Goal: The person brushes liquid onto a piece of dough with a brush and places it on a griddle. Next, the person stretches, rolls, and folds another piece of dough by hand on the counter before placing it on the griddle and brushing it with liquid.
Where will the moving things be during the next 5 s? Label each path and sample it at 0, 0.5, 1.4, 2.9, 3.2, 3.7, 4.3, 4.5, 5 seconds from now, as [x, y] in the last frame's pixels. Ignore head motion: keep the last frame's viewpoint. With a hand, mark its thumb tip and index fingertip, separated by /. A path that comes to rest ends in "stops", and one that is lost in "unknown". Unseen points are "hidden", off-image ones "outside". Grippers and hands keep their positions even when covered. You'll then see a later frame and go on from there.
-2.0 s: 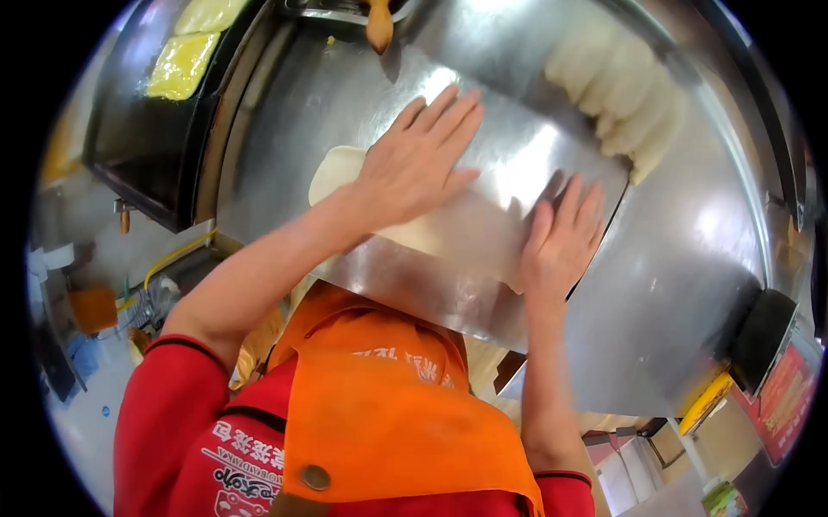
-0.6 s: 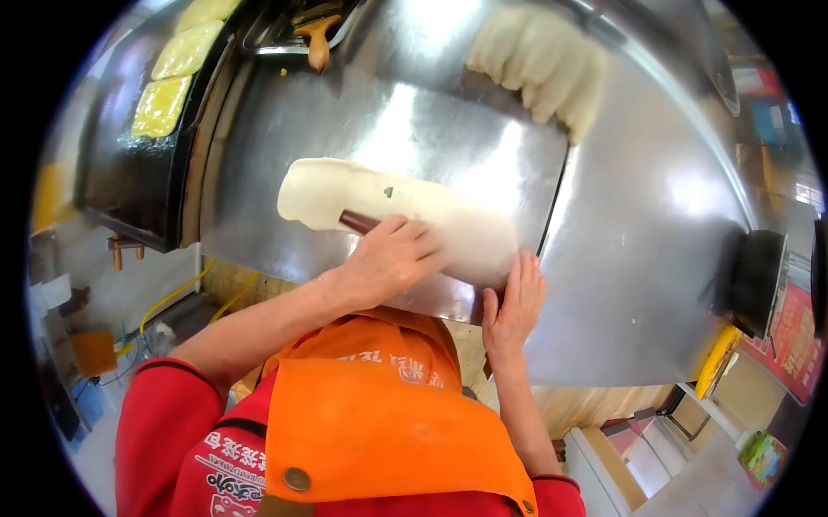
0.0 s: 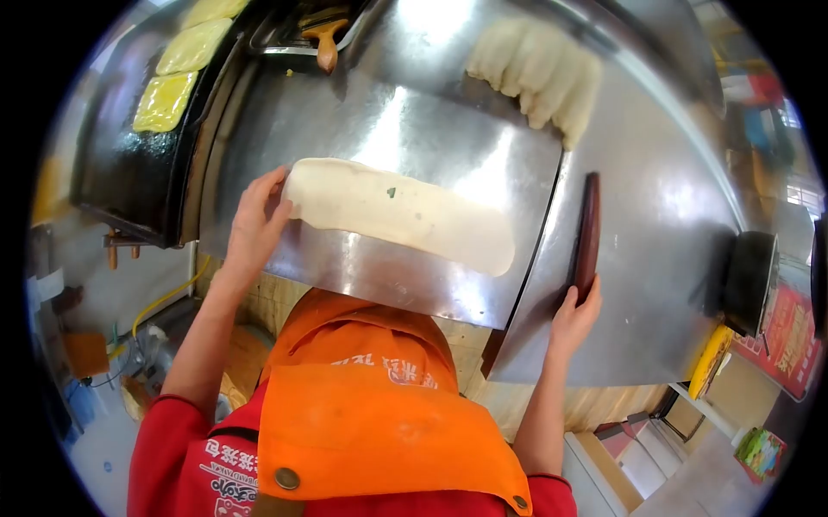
flat sheet of white dough: [401, 209] [389, 208] [390, 207] [387, 205] [390, 208] [372, 198] [347, 191] [378, 195] [405, 205]
dark wooden rolling pin: [587, 239] [592, 218] stops
left hand: [287, 204]/[285, 170] [287, 186]/[292, 180] [302, 195]/[300, 194] [270, 188]/[291, 180] [253, 182]/[273, 177] [254, 181]/[276, 171] [269, 180]/[295, 166] [332, 183]/[355, 169] [414, 248]/[418, 187]
right hand: [573, 288]/[595, 276] [508, 241]/[515, 232] [502, 257]/[512, 258] [526, 253]/[512, 242] [543, 255]/[532, 249] [487, 230]/[483, 210] [373, 258]/[380, 206] [393, 257]/[402, 209] [442, 257]/[450, 229]

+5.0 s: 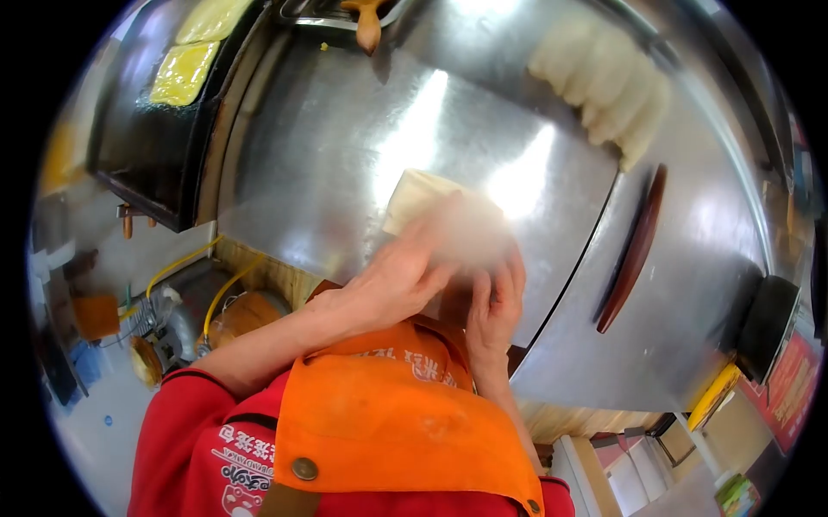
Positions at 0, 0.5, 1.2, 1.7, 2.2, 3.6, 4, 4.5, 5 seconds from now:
dark wooden rolling pin: [637, 249] [637, 249] [637, 249] [637, 249] [637, 249] [526, 244] [438, 230] [434, 208] [437, 167]
left hand: [451, 267]/[463, 201] [412, 226]/[435, 183] [410, 192]/[423, 176] [410, 189]/[414, 175] [434, 239]/[464, 192] [401, 216]/[393, 154] [389, 191]/[374, 136] [384, 171]/[371, 118] [401, 97]/[389, 56]
right hand: [477, 273]/[490, 245] [472, 247]/[483, 224] [480, 250]/[485, 224] [487, 241]/[491, 222] [483, 240]/[495, 215] [523, 311]/[545, 295] [500, 229]/[524, 191] [498, 199]/[527, 163] [518, 135]/[552, 108]

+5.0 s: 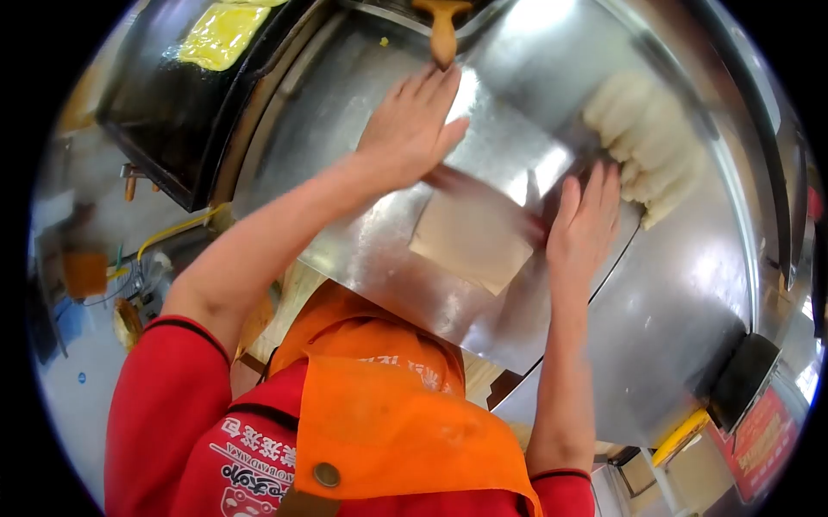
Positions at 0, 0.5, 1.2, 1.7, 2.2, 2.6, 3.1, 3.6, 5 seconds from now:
dark wooden rolling pin: [484, 200] [480, 237] [512, 218] [475, 256] [462, 247] [468, 252] [472, 282] [462, 270] [489, 213]
left hand: [462, 120]/[456, 72] [439, 185]/[451, 130] [497, 164]/[511, 105] [448, 219]/[452, 156] [412, 224]/[417, 171] [426, 224]/[435, 166] [440, 240]/[462, 189] [426, 238]/[439, 186] [464, 148]/[465, 93]
right hand: [565, 184]/[600, 163] [527, 251]/[568, 224] [572, 217]/[605, 198] [530, 261]/[570, 234] [510, 247]/[550, 217] unknown

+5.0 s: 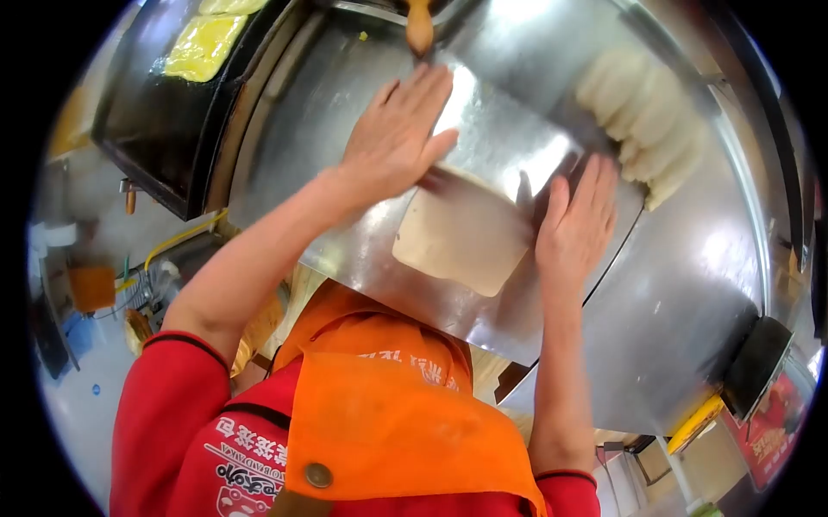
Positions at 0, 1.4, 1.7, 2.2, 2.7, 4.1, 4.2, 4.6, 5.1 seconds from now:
flat sheet of white dough: [466, 233] [466, 233] [466, 233] [466, 233] [466, 233] [485, 257] [513, 284] [467, 237] [457, 235]
dark wooden rolling pin: [481, 200] [494, 230] [460, 287] [450, 286] [548, 302] [622, 276] stops
left hand: [450, 136]/[446, 79] [465, 179]/[465, 117] [421, 285]/[435, 229] [399, 282]/[412, 231] [394, 218]/[397, 186] [488, 257]/[494, 239] [504, 285]/[513, 268] [417, 307]/[441, 294] [423, 319]/[456, 282]
right hand: [554, 183]/[592, 156] [559, 220]/[598, 195] [501, 306]/[549, 282] [489, 316]/[524, 291] [530, 353]/[554, 346] [507, 293]/[457, 299] [534, 284]/[472, 298] [543, 155]/[497, 185] [461, 178]/[483, 185]

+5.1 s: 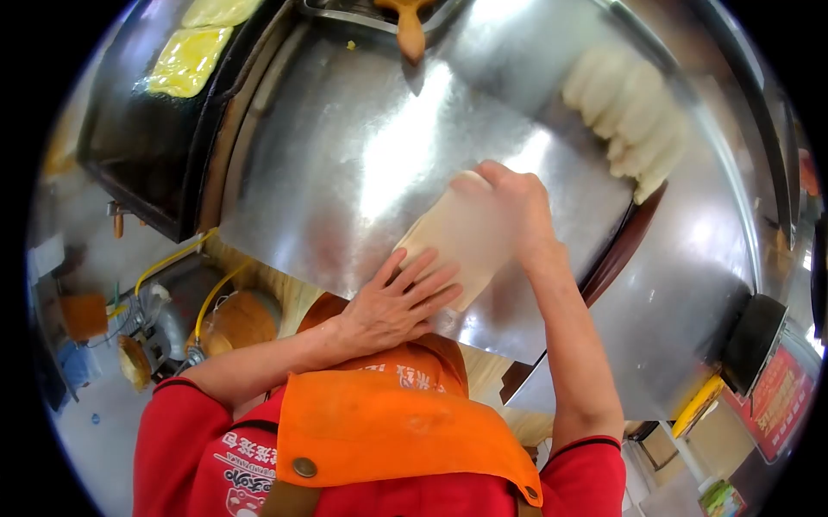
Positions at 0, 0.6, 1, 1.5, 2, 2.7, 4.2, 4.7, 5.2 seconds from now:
flat sheet of white dough: [455, 242] [481, 191] [473, 191] [477, 196] [477, 190] [477, 197] [469, 206] [461, 213] [331, 376]
left hand: [427, 327]/[457, 288] [429, 328]/[455, 281] [427, 324]/[456, 279] [441, 206]/[468, 155] [488, 112]/[486, 105] [450, 210]/[459, 146] [394, 257]/[413, 227] [388, 265]/[403, 237] [346, 377]/[367, 321]
right hand: [457, 184]/[479, 191] [500, 93]/[515, 100] [479, 104]/[501, 105] [533, 154]/[525, 130] [537, 136]/[536, 122] [484, 254]/[515, 219] [509, 261]/[514, 254] [510, 153]/[520, 144] [331, 439]/[316, 428]

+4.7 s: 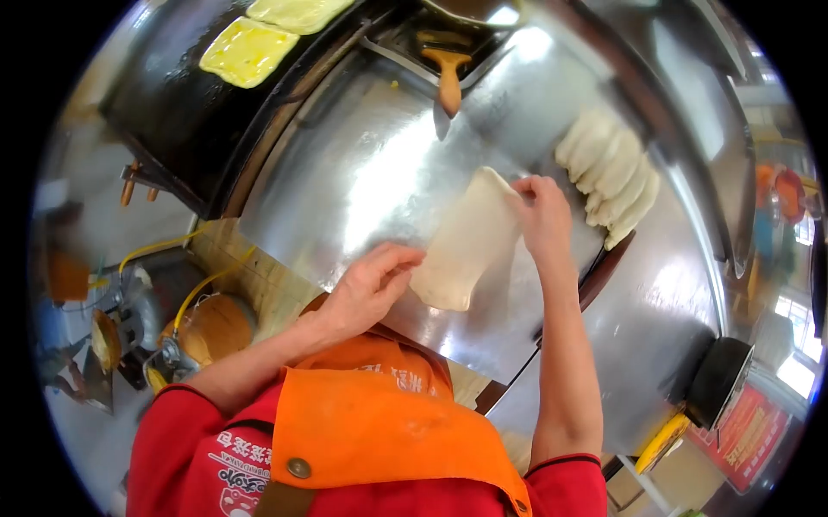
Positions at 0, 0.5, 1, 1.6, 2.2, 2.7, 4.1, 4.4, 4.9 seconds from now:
flat sheet of white dough: [466, 240] [354, 354] [208, 282] [136, 158] [164, 102] [208, 60] [176, 114] [211, 117] [210, 118]
wooden-handled oil brush: [446, 62] [446, 62] [446, 62] [418, 45] outside outside [294, 24] [303, 57] [254, 114]
left hand: [403, 274]/[418, 253] [365, 359]/[386, 315] [165, 240]/[206, 214] [116, 149]/[129, 129] [152, 92]/[164, 80] [202, 36]/[230, 21] [169, 87]/[169, 77] [207, 90]/[193, 89] [199, 103]/[194, 92]
right hand: [509, 198]/[517, 191] [342, 418]/[333, 403] [453, 187]/[481, 135] [412, 97]/[401, 65] outside [491, 21]/[474, 11] outside [351, 21]/[348, 30] [290, 68]/[290, 78]

